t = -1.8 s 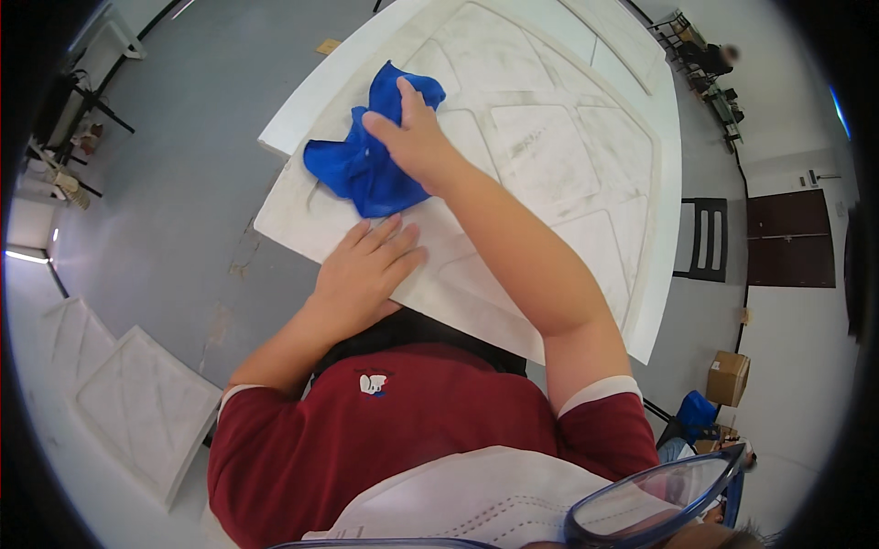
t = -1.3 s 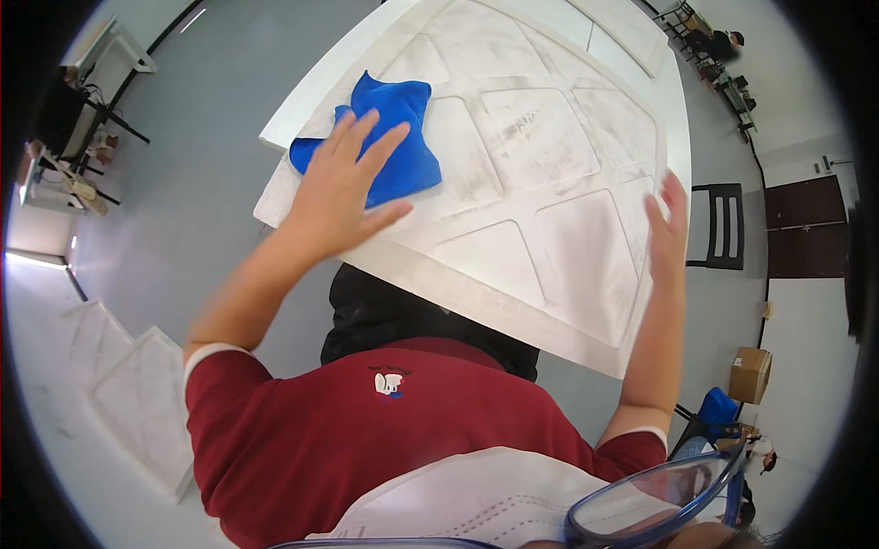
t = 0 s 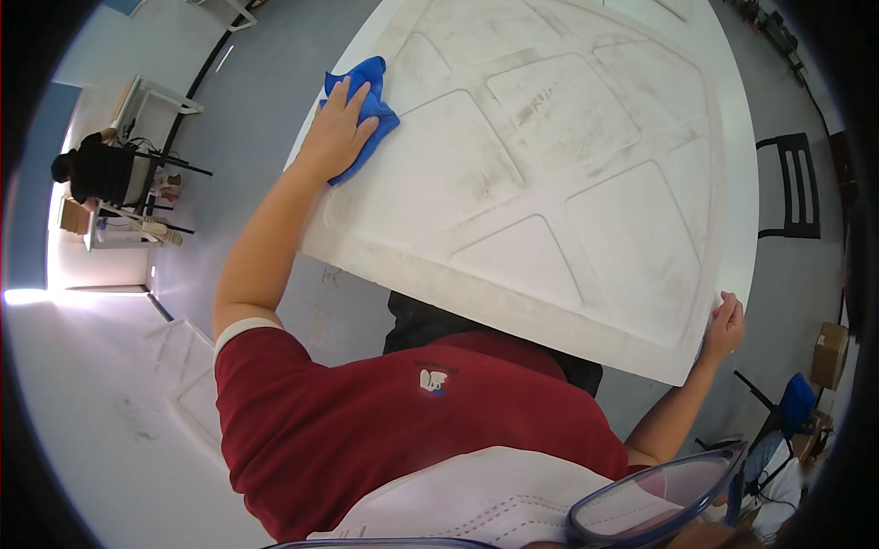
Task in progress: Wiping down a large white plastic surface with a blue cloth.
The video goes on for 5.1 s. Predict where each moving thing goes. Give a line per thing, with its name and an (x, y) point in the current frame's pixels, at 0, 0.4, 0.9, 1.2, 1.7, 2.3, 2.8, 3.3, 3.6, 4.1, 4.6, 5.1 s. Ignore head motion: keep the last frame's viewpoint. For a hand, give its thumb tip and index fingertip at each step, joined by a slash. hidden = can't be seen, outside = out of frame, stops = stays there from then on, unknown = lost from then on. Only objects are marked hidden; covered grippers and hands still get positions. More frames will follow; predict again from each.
blue cloth: (357, 117) (356, 118) (361, 97) (393, 54) (391, 54) (419, 77) (424, 83) (359, 106) (339, 168) (342, 168) (416, 220) (449, 223)
left hand: (370, 115)/(364, 84) (378, 119)/(371, 87) (382, 92)/(376, 64) (408, 44)/(403, 21) (411, 49)/(413, 29) (449, 72)/(453, 49) (461, 82)/(464, 56) (363, 95)/(376, 72) (340, 185)/(355, 149) (341, 181)/(356, 150) (428, 239)/(451, 198) (462, 276)/(500, 228)

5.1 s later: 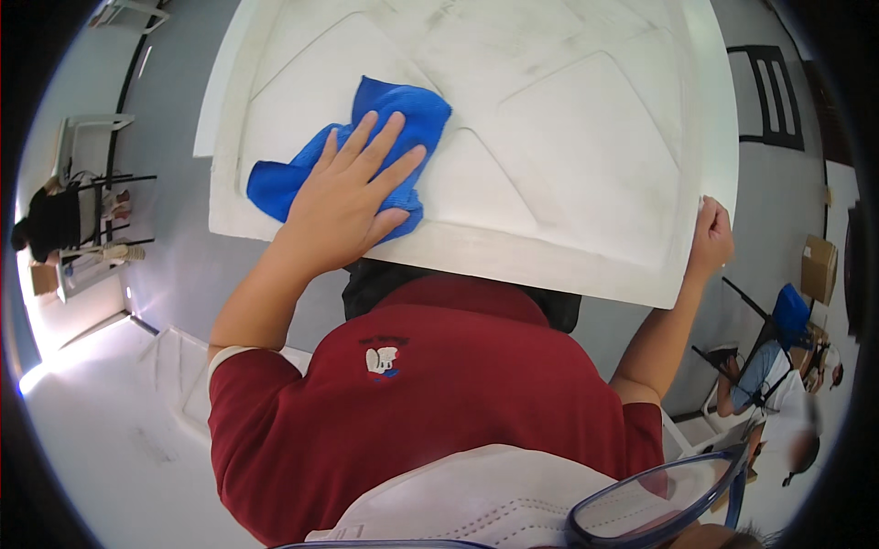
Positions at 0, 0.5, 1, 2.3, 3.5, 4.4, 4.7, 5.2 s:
blue cloth: (360, 161) (353, 154) (480, 175) (624, 200) (648, 124) (648, 77) (641, 71) (616, 57)
left hand: (389, 216)/(419, 152) (370, 187)/(401, 139) (436, 204)/(441, 106) (343, 233)/(351, 170) (358, 233)/(355, 166) unknown
right hand: (709, 199)/(705, 198) (720, 206)/(711, 200) (464, 227)/(482, 144) (613, 235)/(637, 197) (652, 143)/(654, 111) (631, 69)/(658, 38) (631, 77)/(654, 33) (615, 73)/(625, 42)

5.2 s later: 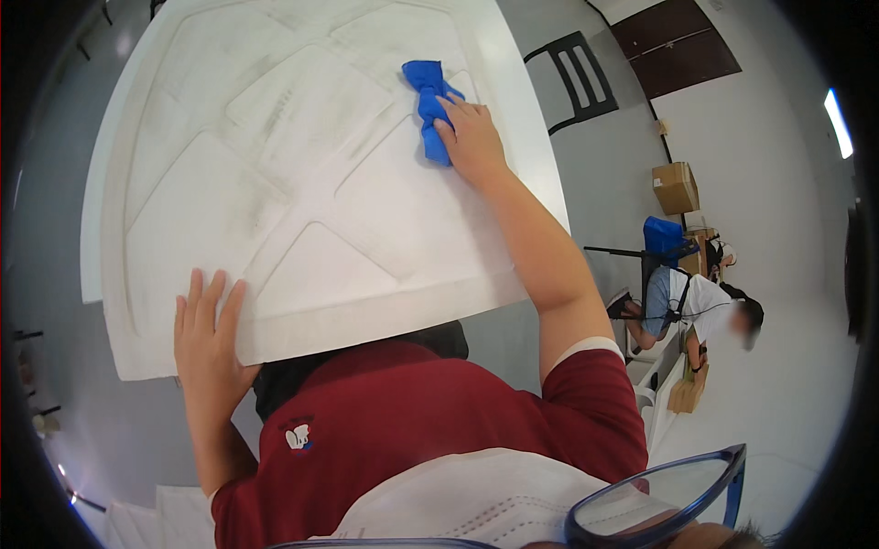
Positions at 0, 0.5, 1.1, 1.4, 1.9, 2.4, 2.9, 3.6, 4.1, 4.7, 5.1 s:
blue cloth: (434, 110) (468, 88) (393, 73) (310, 123) (285, 146) (255, 200) (254, 197) (451, 124) (318, 204) (297, 231) (281, 195)
left hand: (255, 336)/(237, 276) (258, 338)/(242, 280) (260, 338)/(243, 283) (258, 340)/(240, 283) (257, 341)/(244, 283) (256, 344)/(244, 282) (252, 341)/(242, 278) (264, 339)/(247, 282) (267, 345)/(246, 282) (313, 285)/(300, 208) (309, 239)/(318, 189)
right hand: (435, 125)/(441, 93) (446, 89)/(461, 66) (365, 86)/(368, 59) (308, 136)/(296, 92) (268, 172)/(256, 127) (242, 245)/(217, 206) (254, 226)/(227, 206) (438, 133)/(440, 100) (316, 244)/(288, 200) (397, 184)/(407, 117) (547, 195)/(556, 175)

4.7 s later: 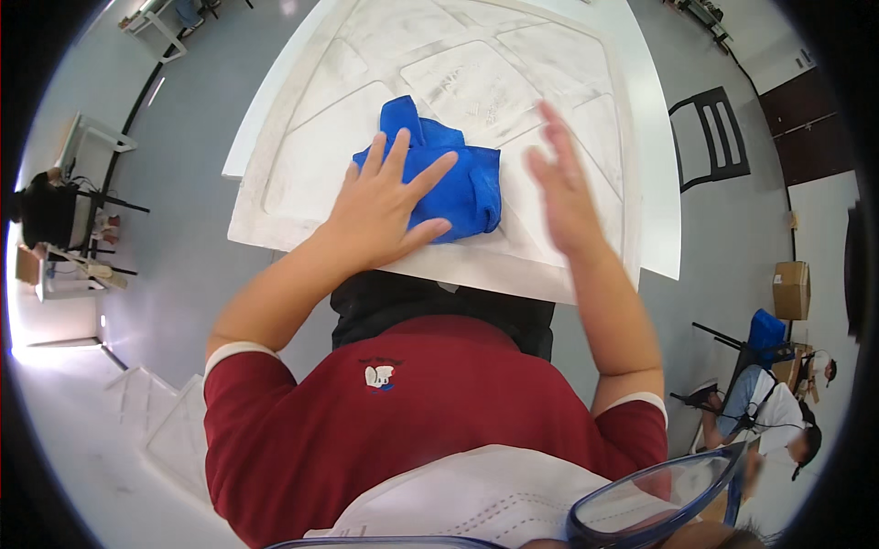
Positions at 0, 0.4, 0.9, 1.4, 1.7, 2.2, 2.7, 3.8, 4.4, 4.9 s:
blue cloth: (437, 174) (430, 150) (301, 108) (303, 94) (344, 53) (366, 69) (419, 103) (528, 83) (583, 92) (597, 91)
left hand: (436, 224)/(444, 157) (444, 193)/(462, 155) (300, 129)/(308, 96) (315, 103)/(309, 80) (361, 57)/(347, 32) (378, 70)/(371, 60) (422, 135)/(438, 106) (529, 99)/(534, 78) (592, 112)/(598, 91) (615, 103)/(618, 95)
right hand: (528, 153)/(544, 106) (661, 224)/(673, 209) (654, 225)/(654, 214) (642, 220)/(641, 211) (641, 219)/(640, 211) (640, 219)/(640, 211) (637, 218)/(638, 212) (637, 214)/(628, 209) stops

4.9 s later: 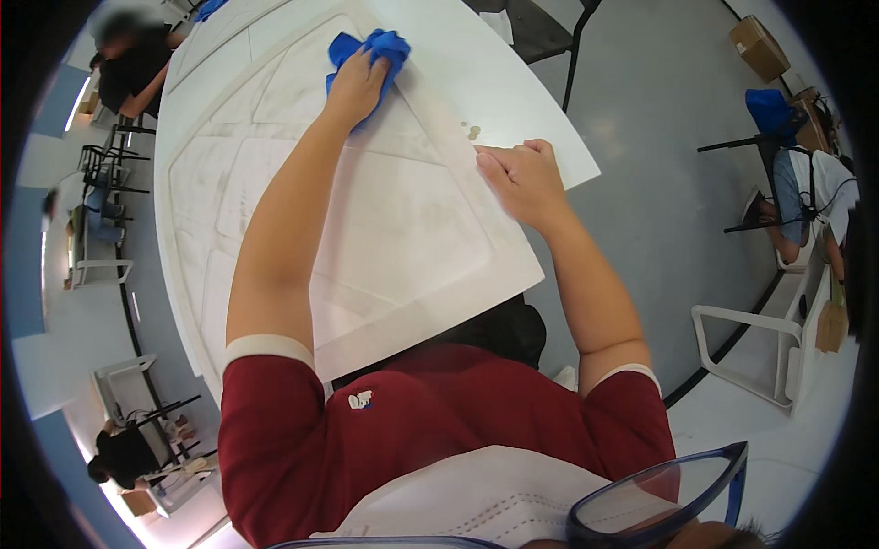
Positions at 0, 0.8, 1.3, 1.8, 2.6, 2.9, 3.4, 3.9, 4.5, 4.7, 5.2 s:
blue cloth: (367, 69) (441, 125) (461, 147) (459, 170) (427, 169) (461, 201) (504, 207) (443, 221) (334, 269) (310, 280) (219, 337)
left hand: (389, 61)/(393, 46) (466, 157)/(463, 120) (477, 189)/(485, 149) (474, 219)/(487, 169) (426, 211)/(452, 174) (451, 257)/(482, 233) (519, 273)/(546, 238) (466, 278)/(459, 231) (347, 319)/(334, 280) (315, 325)/(303, 295) (218, 359)/(203, 342)
right hand: (485, 160)/(477, 161) (551, 264)/(501, 264) (550, 257)/(503, 254) (562, 254)/(505, 250) (555, 253)/(508, 250) (561, 248)/(515, 242) (565, 244)/(532, 224) (565, 236)/(518, 234) (561, 242)/(520, 241) (569, 244)/(527, 240) (553, 231)/(547, 229)

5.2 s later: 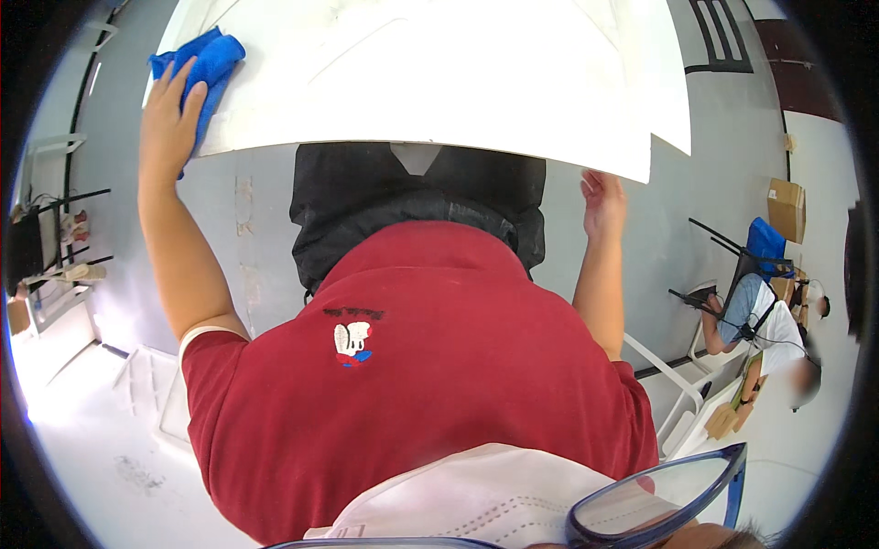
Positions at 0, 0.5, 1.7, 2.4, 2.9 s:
blue cloth: (196, 80) (200, 90) (200, 90) (216, 92) (210, 94)
left hand: (196, 83)/(191, 56) (75, 211)/(72, 184) (237, 195)/(246, 192) (200, 110)/(158, 91) (239, 92)/(214, 65)
right hand: (615, 170)/(608, 166) (556, 135)/(546, 126) (599, 198)/(618, 188) (691, 112)/(710, 100) (664, 98)/(674, 81)

